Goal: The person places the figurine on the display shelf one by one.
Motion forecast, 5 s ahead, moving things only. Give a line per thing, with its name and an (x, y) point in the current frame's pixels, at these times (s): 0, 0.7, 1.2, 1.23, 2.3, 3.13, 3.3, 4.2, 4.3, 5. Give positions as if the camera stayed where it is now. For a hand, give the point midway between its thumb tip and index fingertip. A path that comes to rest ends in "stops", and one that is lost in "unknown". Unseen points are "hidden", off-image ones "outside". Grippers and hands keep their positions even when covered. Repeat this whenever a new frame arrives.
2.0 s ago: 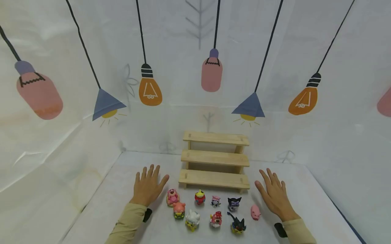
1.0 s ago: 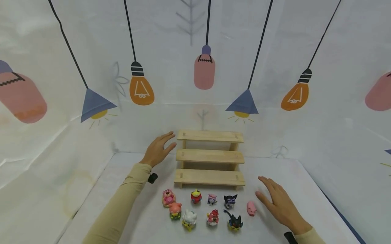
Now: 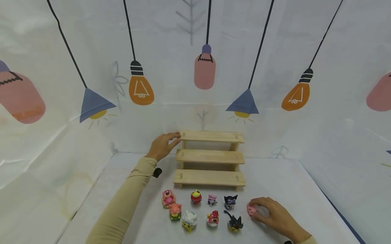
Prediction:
pink pig figurine: (252, 209) (252, 200) (236, 175) (234, 173) (196, 134) (192, 134) stops
left hand: (181, 140) (180, 140) (180, 139) (180, 139) (180, 139) (180, 139) (180, 139) (179, 150) (180, 150) (181, 155)
right hand: (252, 214) (252, 204) (237, 179) (235, 177) (195, 135) (190, 135) (190, 134) (195, 133) (196, 133) (209, 144)

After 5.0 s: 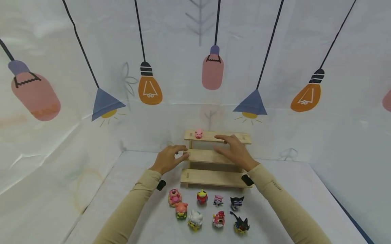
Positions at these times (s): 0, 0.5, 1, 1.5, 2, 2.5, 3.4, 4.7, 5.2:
black and purple Kuromi figurine: (236, 203) (236, 203) (236, 203) (236, 203) (237, 203) (237, 202) (238, 199) (221, 149) (219, 135)
right hand: (216, 144) (227, 164) (237, 191) (238, 204) (239, 206) (238, 207) (238, 203) (222, 150) (219, 135)

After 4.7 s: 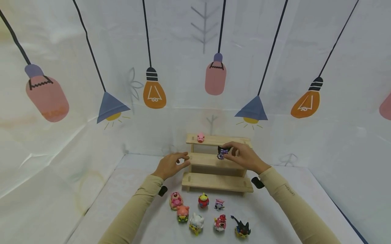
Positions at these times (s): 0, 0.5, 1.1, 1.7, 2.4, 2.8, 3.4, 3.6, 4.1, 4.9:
black and purple Kuromi figurine: (223, 152) (221, 139) (219, 136) stops
right hand: (224, 154) (221, 140) (219, 136) (218, 136) (234, 131) (245, 147) (249, 174) (251, 184) (248, 214) (246, 228)

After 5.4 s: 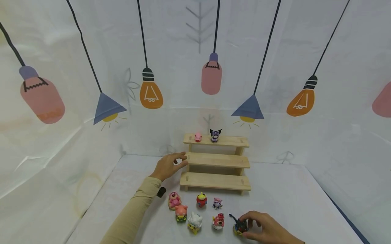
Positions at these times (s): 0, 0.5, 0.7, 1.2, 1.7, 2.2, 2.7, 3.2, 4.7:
black-hooded Pikachu figurine: (241, 228) (242, 225) (242, 219) (243, 191) (240, 163) (235, 141) (233, 138) stops
right hand: (244, 232) (244, 229) (244, 222) (245, 196) (243, 166) (237, 144) (235, 139) (234, 139) (241, 139)

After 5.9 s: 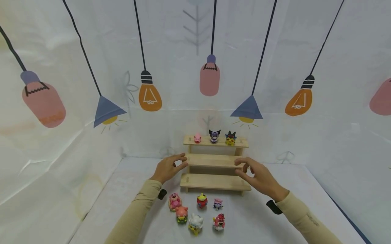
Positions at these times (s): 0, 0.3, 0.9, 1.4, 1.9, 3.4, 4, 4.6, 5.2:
red and white figurine: (219, 222) (219, 222) (219, 222) (219, 222) (218, 222) (219, 222) (221, 221) (223, 209) (221, 189)
right hand: (237, 170) (234, 180) (226, 205) (223, 222) (221, 225) (219, 226) (221, 225) (225, 212) (223, 191)

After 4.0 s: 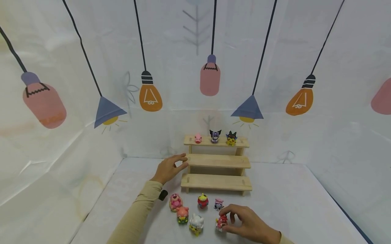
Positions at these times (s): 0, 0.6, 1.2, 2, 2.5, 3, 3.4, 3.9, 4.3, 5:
red and white figurine: (222, 222) (224, 209) (222, 190) (209, 168) (204, 159) (201, 156) stops
right hand: (223, 226) (226, 212) (224, 192) (210, 168) (204, 159) (201, 156) (200, 155) (199, 154) (199, 153) (209, 153)

